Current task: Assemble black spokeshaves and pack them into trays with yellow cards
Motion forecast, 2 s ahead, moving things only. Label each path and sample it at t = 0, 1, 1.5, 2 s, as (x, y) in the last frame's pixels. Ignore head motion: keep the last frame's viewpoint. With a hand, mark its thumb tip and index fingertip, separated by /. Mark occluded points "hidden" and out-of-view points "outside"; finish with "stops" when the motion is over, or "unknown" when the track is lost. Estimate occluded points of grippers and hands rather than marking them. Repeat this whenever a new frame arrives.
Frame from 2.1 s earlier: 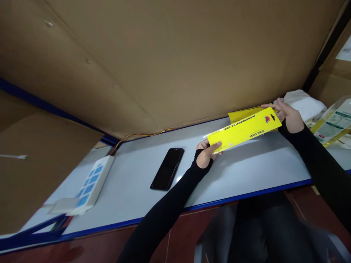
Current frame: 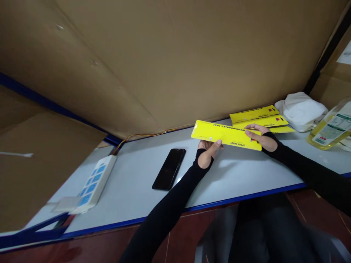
yellow card: (226, 136) (214, 147) (212, 147) (204, 141)
left hand: (221, 141)/(214, 127) (211, 137)/(211, 136) (203, 131)/(209, 133) (192, 129)/(195, 129)
right hand: (242, 134)/(244, 132) (237, 153)/(227, 153) (234, 159)/(227, 160) (240, 158)/(234, 159)

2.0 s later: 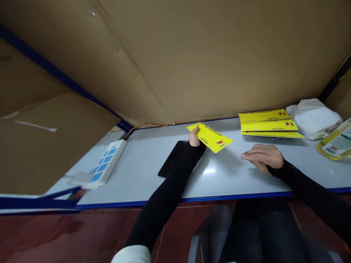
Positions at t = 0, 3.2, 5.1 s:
yellow card: (211, 137) (220, 125) (220, 125)
black spokeshave: hidden (224, 134) (234, 154)
right hand: (246, 158)/(240, 157) (230, 141)/(231, 148) unknown

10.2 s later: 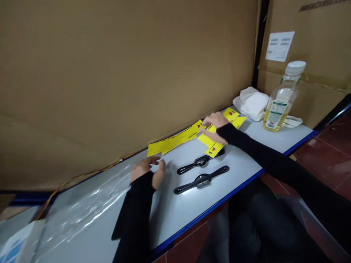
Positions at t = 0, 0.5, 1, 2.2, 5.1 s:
yellow card: (215, 129) (214, 129) (208, 125) (211, 109) (183, 136)
black spokeshave: hidden hidden hidden (100, 171) (191, 165)
clear plastic tray: hidden hidden hidden (107, 163) (84, 216)
right hand: (205, 127)/(212, 119) (222, 112)/(232, 111) (220, 96)/(228, 104) (225, 94)/(231, 97) (227, 117)/(239, 116)

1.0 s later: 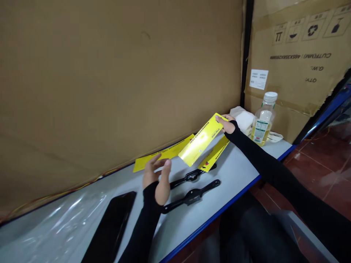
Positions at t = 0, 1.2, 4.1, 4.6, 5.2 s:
yellow card: (201, 139) (204, 124) (175, 149) stops
yellow card: (215, 153) (215, 153) (218, 152) (217, 150) (201, 161)
black spokeshave: hidden (89, 184) (184, 177) stops
clear plastic tray: hidden (96, 176) (47, 246) stops
left hand: (174, 156)/(168, 152) (107, 162)/(107, 165) (166, 176)/(165, 175) (197, 156)/(194, 153) (201, 164)/(203, 154)
right hand: (213, 113)/(220, 120) (217, 111)/(223, 114) (219, 131)/(230, 131) (219, 125)/(220, 126) (197, 129)/(200, 125)

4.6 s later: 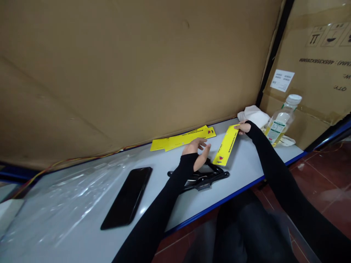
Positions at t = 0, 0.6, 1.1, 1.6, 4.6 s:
yellow card: (227, 145) (216, 151) (193, 144) (183, 141) (192, 136)
black spokeshave: hidden hidden hidden (142, 152) (202, 140)
clear plastic tray: hidden hidden hidden (137, 147) (110, 192)
left hand: (211, 146)/(207, 144) (216, 153)/(216, 145) (202, 145)/(196, 137) (182, 136)/(176, 133) unknown
right hand: (231, 122)/(232, 123) (216, 121)/(217, 118) (205, 138)/(207, 134) (204, 139)/(208, 133) (197, 143)/(193, 138)

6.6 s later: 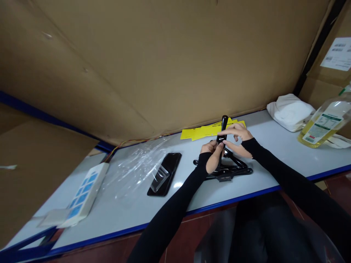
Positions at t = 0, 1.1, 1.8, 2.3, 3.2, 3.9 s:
right hand: (228, 140)/(219, 138) (227, 144)/(220, 140) (228, 146)/(221, 142) (228, 148)/(224, 144) (228, 150)/(224, 145) (227, 148)/(218, 136)

